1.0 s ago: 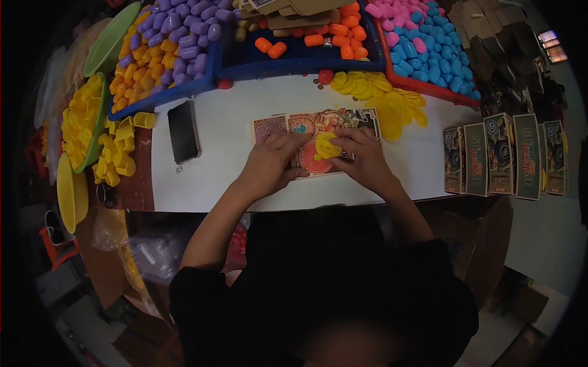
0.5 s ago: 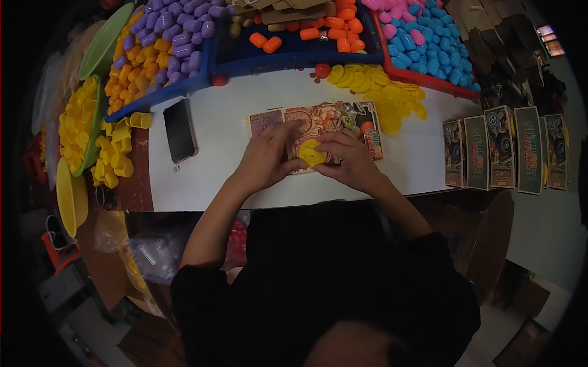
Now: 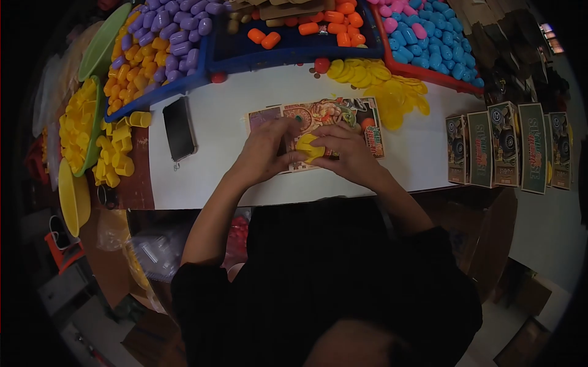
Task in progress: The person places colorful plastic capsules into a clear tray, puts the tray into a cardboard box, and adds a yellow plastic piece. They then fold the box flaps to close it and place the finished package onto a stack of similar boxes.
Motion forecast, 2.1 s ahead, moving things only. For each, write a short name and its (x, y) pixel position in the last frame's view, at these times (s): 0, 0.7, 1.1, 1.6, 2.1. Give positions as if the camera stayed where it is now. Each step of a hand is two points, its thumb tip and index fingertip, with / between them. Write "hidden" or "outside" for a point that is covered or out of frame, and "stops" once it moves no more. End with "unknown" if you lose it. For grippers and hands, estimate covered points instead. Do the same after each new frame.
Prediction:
yellow plastic dial: (310, 148) (334, 127) (312, 148) stops
left hand: (303, 161)/(299, 123) (294, 169)/(307, 128) (295, 169)/(304, 124) (298, 155)/(298, 139) (278, 127)/(277, 99)
right hand: (315, 164)/(316, 145) (332, 142)/(341, 124) (313, 163)/(319, 145) (327, 160)/(323, 152) (326, 145)/(320, 135)

